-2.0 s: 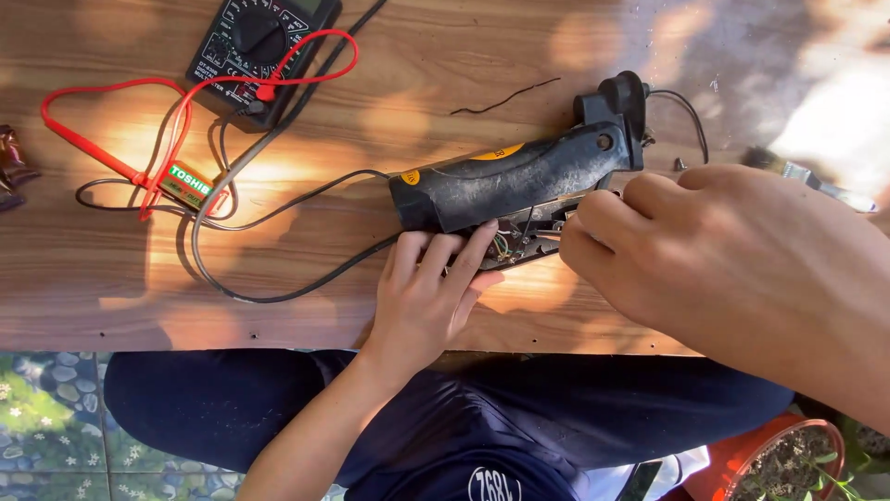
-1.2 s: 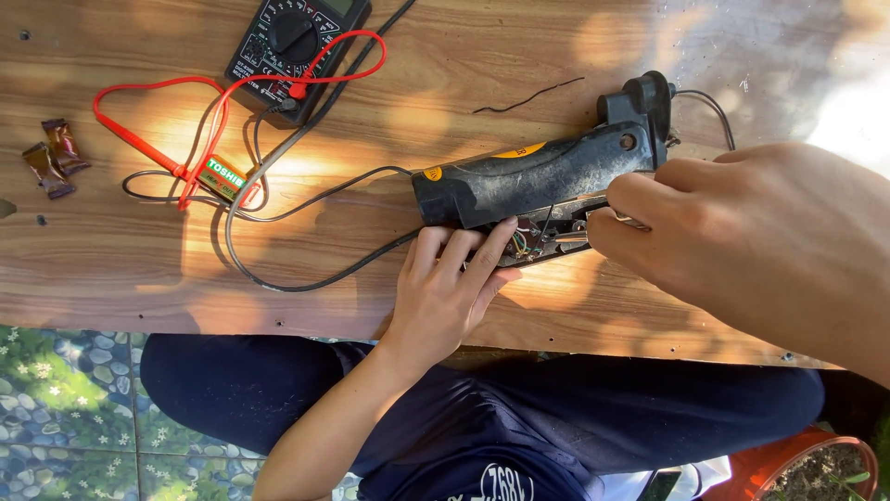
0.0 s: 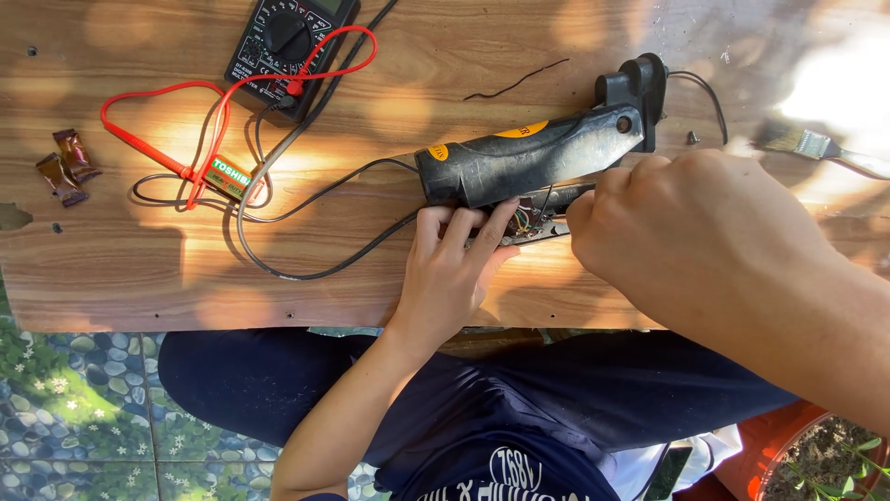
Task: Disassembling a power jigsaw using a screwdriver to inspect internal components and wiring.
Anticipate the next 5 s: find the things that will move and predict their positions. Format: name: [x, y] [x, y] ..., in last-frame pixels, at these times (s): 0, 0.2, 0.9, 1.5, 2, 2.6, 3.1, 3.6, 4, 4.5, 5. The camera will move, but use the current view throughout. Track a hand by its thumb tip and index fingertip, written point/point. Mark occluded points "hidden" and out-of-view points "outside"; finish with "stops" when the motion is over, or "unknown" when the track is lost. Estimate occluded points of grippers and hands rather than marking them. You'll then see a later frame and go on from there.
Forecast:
clear-handled tester screwdriver: [565, 218] [565, 217] hidden hidden hidden hidden [684, 254] [664, 225] [680, 237] [647, 205] [669, 214]
black casing half with switch and wiring: [531, 223] [531, 223] [528, 219] [532, 215] [552, 219] [545, 232] [549, 236] [544, 229] stops
black tool body with yellow stickers: [537, 157] [537, 156] [534, 152] [534, 159] [533, 162] [562, 171] [565, 174] [560, 170] stops
left hand: [508, 249]/[514, 200] [511, 249]/[512, 199] [512, 245]/[512, 197] [505, 243]/[504, 196] [531, 247]/[525, 201] [531, 253]/[537, 207] [533, 252]/[541, 208] [530, 247]/[534, 204] [518, 253]/[533, 202] [521, 249]/[531, 204] [511, 259]/[531, 204]
right hand: [640, 210]/[660, 223] [651, 216]/[660, 223] [616, 191]/[652, 233] [572, 194]/[611, 176] unknown

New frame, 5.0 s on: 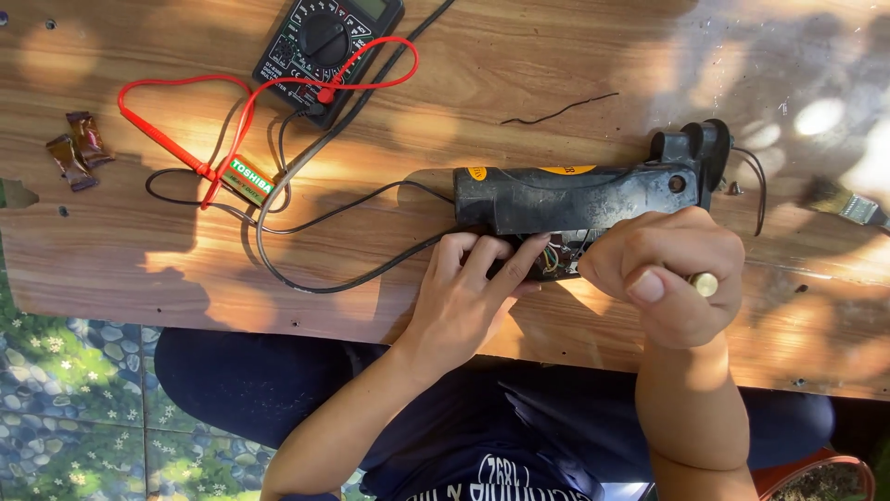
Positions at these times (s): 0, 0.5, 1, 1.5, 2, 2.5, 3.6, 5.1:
clear-handled tester screwdriver: [699, 284] [664, 300] [689, 316] [667, 292] [622, 287] [603, 296] [654, 280] [644, 261]
right hand: [638, 280]/[653, 305] [612, 334]/[633, 320] [781, 312]/[669, 320] [764, 351]/[734, 277] [647, 292]/[647, 256] [648, 333]/[629, 286] [715, 315]/[718, 261] [689, 252]/[719, 235]

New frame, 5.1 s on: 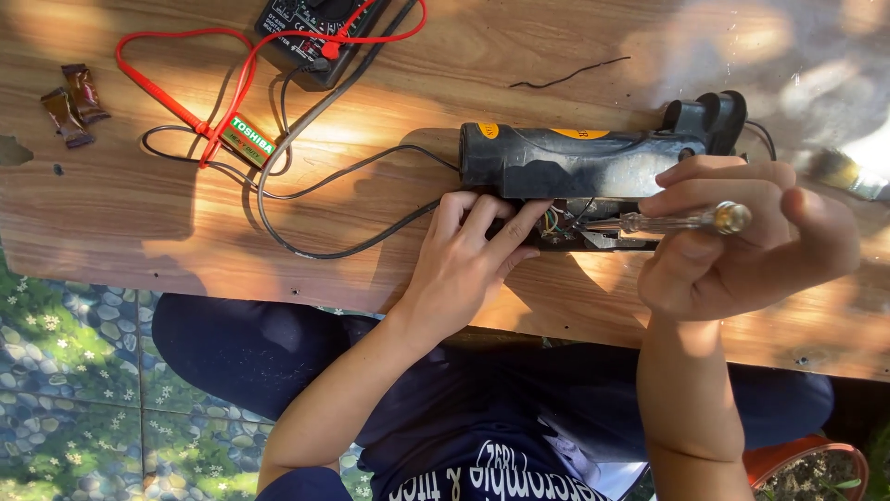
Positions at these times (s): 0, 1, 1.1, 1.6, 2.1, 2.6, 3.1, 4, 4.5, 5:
clear-handled tester screwdriver: [665, 223] [669, 214] [665, 217] [625, 241] [671, 233] [645, 238] [674, 237] [690, 240] [700, 244] [686, 229]
black casing half with switch and wiring: [565, 228] [563, 227] [565, 225] [560, 233] [562, 226] [570, 222] [611, 261] [616, 268] [606, 273] [594, 263]
left hand: [529, 247]/[547, 199] [524, 244]/[545, 197] [524, 242]/[544, 196] [526, 248]/[542, 206] [530, 245]/[546, 196] [535, 245]/[552, 190] [595, 235]/[616, 207] [636, 221]/[681, 204] [653, 257]/[664, 237] [644, 245]/[645, 217]
right hand: [712, 215]/[749, 190] [724, 210]/[742, 174] [722, 217]/[738, 179] [587, 228]/[628, 194] [688, 235]/[707, 197] [639, 233]/[697, 236] [698, 226]/[724, 214] [707, 221]/[715, 215] [677, 229]/[731, 207] [661, 233]/[722, 203]

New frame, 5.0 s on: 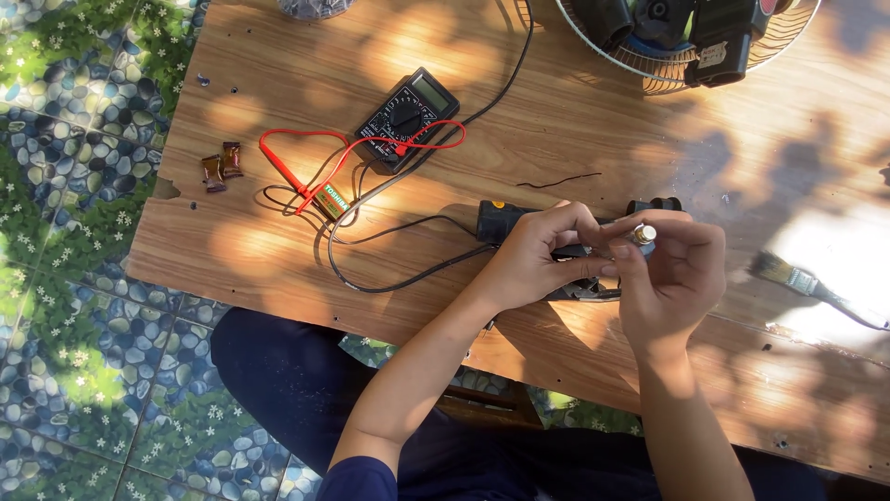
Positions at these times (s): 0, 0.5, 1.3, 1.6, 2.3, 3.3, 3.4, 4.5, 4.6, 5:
clear-handled tester screwdriver: [630, 242] [638, 249] [651, 241] [654, 237] [651, 236] [636, 232] [635, 239] [637, 237] [747, 249] [606, 294]
black casing half with switch and wiring: [580, 283] [586, 286] [591, 281] [592, 282] [590, 282] [586, 283] [585, 284] [580, 284] [582, 279] [557, 277]
left hand: [611, 269]/[610, 250] [607, 270]/[620, 246] [610, 258]/[626, 239] [612, 260]/[628, 237] [612, 257]/[627, 237] [614, 262]/[626, 244] [617, 268]/[621, 249] [608, 264]/[602, 238] [595, 247]/[604, 214] [557, 230]/[578, 226]
right hand: [616, 244]/[647, 228] [617, 244]/[638, 223] [619, 239]/[672, 230] [621, 234]/[678, 228] [618, 232]/[679, 232] [636, 234]/[655, 211] [633, 237]/[660, 211] [633, 243]/[643, 213] [726, 252]/[715, 227] [585, 286]/[586, 272]

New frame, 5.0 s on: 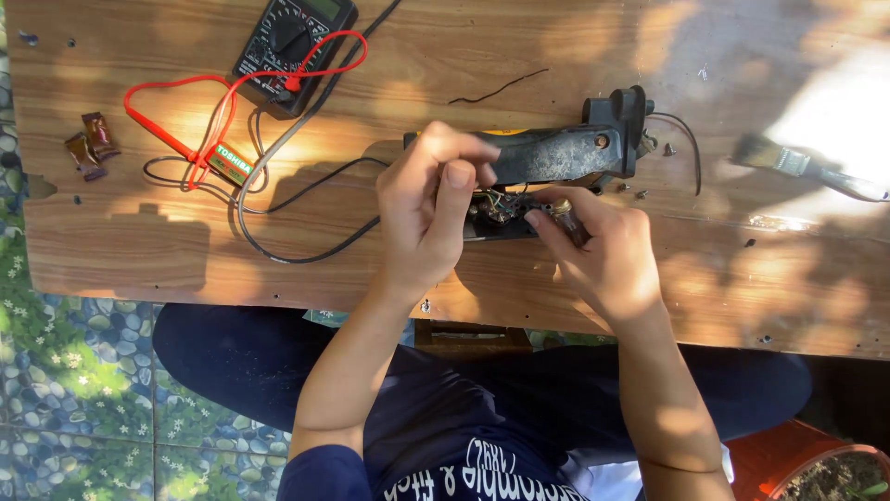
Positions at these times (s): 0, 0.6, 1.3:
clear-handled tester screwdriver: [565, 220] [596, 228] [551, 226]
left hand: [464, 168]/[499, 153] [474, 242]/[473, 220] [441, 230]/[455, 227]
right hand: [539, 216]/[538, 199] [578, 221]/[567, 198] [555, 228]/[547, 214]

